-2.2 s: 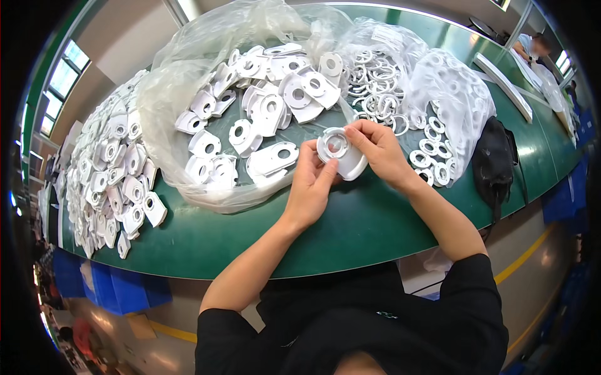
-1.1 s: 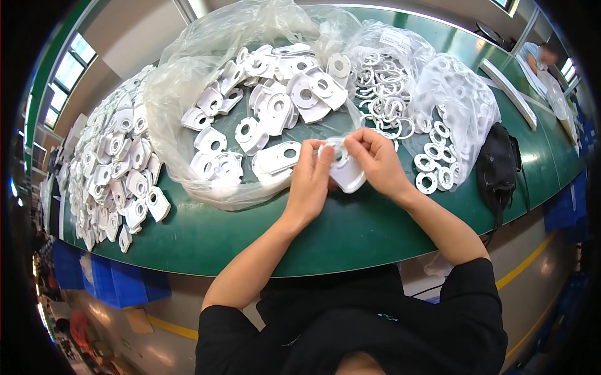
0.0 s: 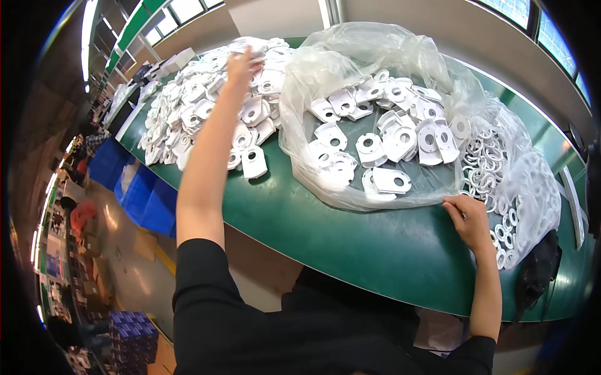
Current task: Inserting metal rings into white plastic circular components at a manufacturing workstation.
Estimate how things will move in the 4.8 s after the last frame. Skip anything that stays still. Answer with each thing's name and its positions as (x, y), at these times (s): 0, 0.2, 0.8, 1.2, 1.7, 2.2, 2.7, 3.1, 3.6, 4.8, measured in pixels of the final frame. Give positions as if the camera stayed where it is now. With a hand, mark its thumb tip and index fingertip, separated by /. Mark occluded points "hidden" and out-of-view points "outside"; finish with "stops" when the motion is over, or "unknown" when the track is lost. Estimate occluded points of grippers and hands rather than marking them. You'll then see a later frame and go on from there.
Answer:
white plastic plate with hole: (371, 150) (371, 150) (372, 143) (390, 135) (445, 217) (438, 217) (442, 212) (434, 205) (434, 207) (426, 222)
flat white washer ring: hidden hidden hidden (504, 220) (493, 215) (439, 206) (443, 204) (438, 196) (438, 199) (431, 213)
thin white split ring: hidden hidden hidden hidden hidden hidden (486, 172) (443, 192) (441, 197) (431, 213)
left hand: (248, 45)/(250, 53) (214, 52)/(212, 54) (384, 160)/(379, 138) (389, 133)/(385, 130) (441, 208)/(445, 202) (439, 204)/(445, 206) (441, 213)/(446, 203) (427, 197)/(443, 193) (433, 194)/(442, 195) (427, 199)/(422, 211)
right hand: (449, 205)/(449, 200) (450, 207)/(450, 203) (481, 209)/(484, 206) (497, 231)/(503, 219) (490, 226)/(496, 212) (464, 197)/(466, 191) (500, 177)/(492, 175) (455, 211)/(453, 206) (458, 214)/(454, 210) (436, 200)/(438, 200)

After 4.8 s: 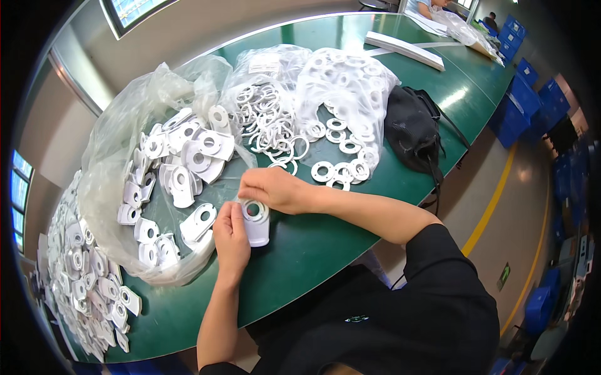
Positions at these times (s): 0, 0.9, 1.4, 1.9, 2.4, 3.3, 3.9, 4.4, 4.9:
white plastic plate with hole: (254, 222) (243, 215) (234, 193) (248, 195) (67, 211) hidden hidden hidden hidden
white plastic plate with hole: (181, 187) (181, 187) (181, 187) (181, 187) (181, 187) (185, 179) (241, 214) (224, 208) (241, 203)
flat white washer ring: (253, 210) (238, 213) (231, 184) (243, 183) hidden hidden hidden hidden hidden
thin white split ring: (253, 209) (238, 213) (230, 183) (243, 183) hidden hidden hidden hidden hidden
flat white washer ring: hidden hidden hidden hidden hidden (325, 169) (235, 202) (219, 199) (237, 195)
thin white split ring: hidden hidden hidden hidden hidden (278, 171) (278, 171) (272, 179) (252, 168)
left hand: (237, 204)/(247, 214) (219, 206)/(232, 216) (241, 205)/(228, 198) (254, 205)/(242, 196) (67, 207)/(74, 209) (198, 187)/(167, 166) (221, 201)/(240, 191) (209, 196)/(222, 192) (241, 202)/(242, 189)
right hand: (242, 199)/(247, 194) (238, 201)/(237, 201) (239, 180)/(239, 186) (249, 189)/(249, 184) (254, 177)/(251, 177) (329, 168)/(325, 152) (247, 214)/(246, 205) (280, 195)/(289, 183) (257, 155)/(248, 154)

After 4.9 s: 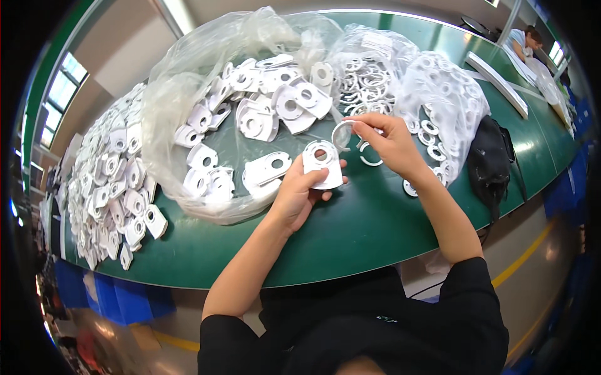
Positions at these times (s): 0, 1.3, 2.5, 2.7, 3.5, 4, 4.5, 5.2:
white plastic plate with hole: (322, 165) (340, 181) (326, 167) (334, 162) (329, 178) (325, 163) (252, 137) hidden
flat white washer ring: (320, 156) (341, 168) (319, 154) (326, 157) (318, 172) (322, 156) (255, 126) hidden
thin white split ring: (346, 136) (341, 168) (319, 153) (326, 156) (319, 171) (322, 155) (256, 125) hidden
left hand: (323, 164)/(325, 152) (337, 185)/(343, 158) (309, 159)/(315, 160) (309, 157)/(319, 156) (311, 158)/(312, 165) (325, 174)/(319, 160) (236, 136)/(231, 121) (141, 140)/(130, 133)
right hand: (357, 126)/(348, 121) (339, 161)/(335, 155) (330, 145)/(328, 149) (332, 143)/(325, 147) (325, 161)/(324, 162) (320, 162)/(334, 156) (331, 152)/(329, 155) (370, 162)/(369, 149)

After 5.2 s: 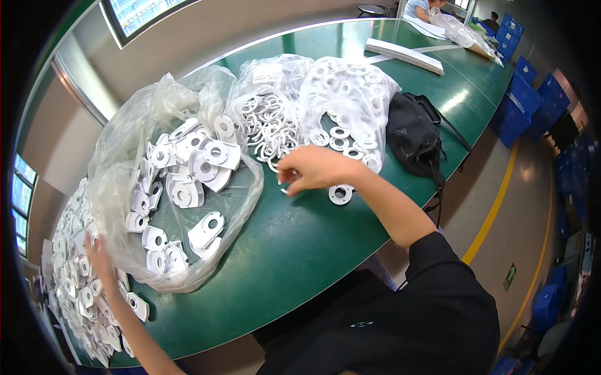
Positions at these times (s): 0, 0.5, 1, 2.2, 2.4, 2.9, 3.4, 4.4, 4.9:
white plastic plate with hole: (207, 230) (210, 226) (199, 213) (259, 224) (266, 229) (244, 224) (247, 221) (257, 226) (265, 237)
flat white washer ring: hidden hidden (315, 165) (260, 191) (256, 214) (242, 214) (249, 209) (262, 212) (273, 222)
thin white split ring: hidden (290, 183) (290, 183) (290, 183) (290, 183) (290, 183) (282, 192) (260, 209) (272, 222)
left hand: (100, 237)/(89, 232) (214, 231)/(196, 215) (202, 221)/(189, 210) (232, 213)/(261, 202) (246, 213)/(263, 202) (245, 216)/(248, 205) (250, 215)/(254, 201) (265, 222)/(262, 201) (256, 218)/(262, 226)
right hand: (292, 190)/(287, 178) (330, 182)/(324, 170) (331, 186)/(324, 175) (267, 194)/(265, 180) (251, 212)/(249, 203) (276, 143)/(273, 137) (289, 195)/(293, 189) (257, 193)/(259, 191) (263, 209)/(265, 207)

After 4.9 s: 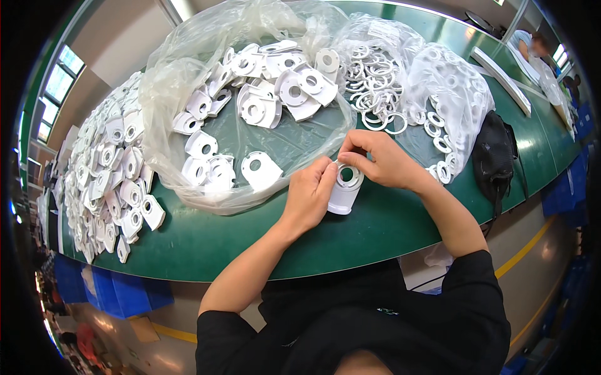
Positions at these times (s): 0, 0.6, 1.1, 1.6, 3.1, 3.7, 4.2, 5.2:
white plastic plate with hole: (344, 187) (348, 167) (346, 173) (346, 155) hidden hidden hidden hidden
white plastic plate with hole: (257, 110) (257, 110) (257, 110) (257, 110) (255, 95) (311, 141) (324, 160) (325, 151)
flat white washer ring: (347, 175) (339, 166) (334, 168) (345, 143) hidden hidden hidden hidden
thin white split ring: (347, 174) (339, 165) (334, 167) (342, 144) hidden hidden hidden hidden
flat white washer ring: hidden hidden hidden hidden (431, 125) (375, 117) (324, 158) (323, 141)
left hand: (334, 164)/(332, 175) (324, 151)/(337, 159) (328, 154)/(328, 158) (346, 172)/(329, 156) (280, 112)/(257, 90) (298, 136)/(302, 123) (319, 145)/(327, 142) (327, 158)/(327, 136)
right hand: (344, 158)/(346, 157) (343, 147)/(341, 147) (339, 154)/(341, 153) (346, 148)/(348, 139) (430, 129)/(434, 118) (390, 114)/(383, 106) (350, 135)/(348, 129) (392, 113)/(400, 126)

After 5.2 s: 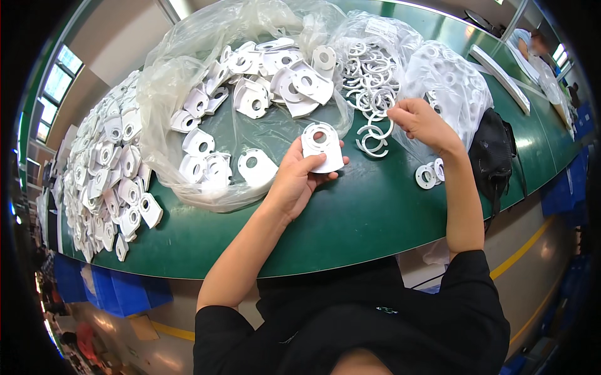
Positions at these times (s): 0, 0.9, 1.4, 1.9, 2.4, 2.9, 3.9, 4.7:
white plastic plate with hole: (322, 148) (330, 151) (338, 157) (340, 170) (336, 160) (348, 164) (334, 150) hidden
flat white washer ring: (319, 138) (328, 140) (338, 145) (345, 159) (336, 147) (340, 162) (337, 138) hidden
thin white split ring: (380, 126) (353, 124) (340, 144) (345, 157) (336, 146) (340, 161) (336, 137) hidden
left hand: (323, 155)/(324, 133) (333, 160)/(332, 135) (337, 163)/(341, 140) (344, 165)/(342, 153) (321, 146)/(324, 151) (329, 148)/(330, 159) (333, 157)/(323, 134) (155, 120)/(150, 111)
right hand: (389, 110)/(398, 123) (367, 114)/(371, 128) (352, 133)/(353, 141) (346, 144)/(341, 142) (343, 132)/(339, 137) (340, 146)/(335, 146) (344, 144)/(342, 134) (360, 120)/(357, 118)

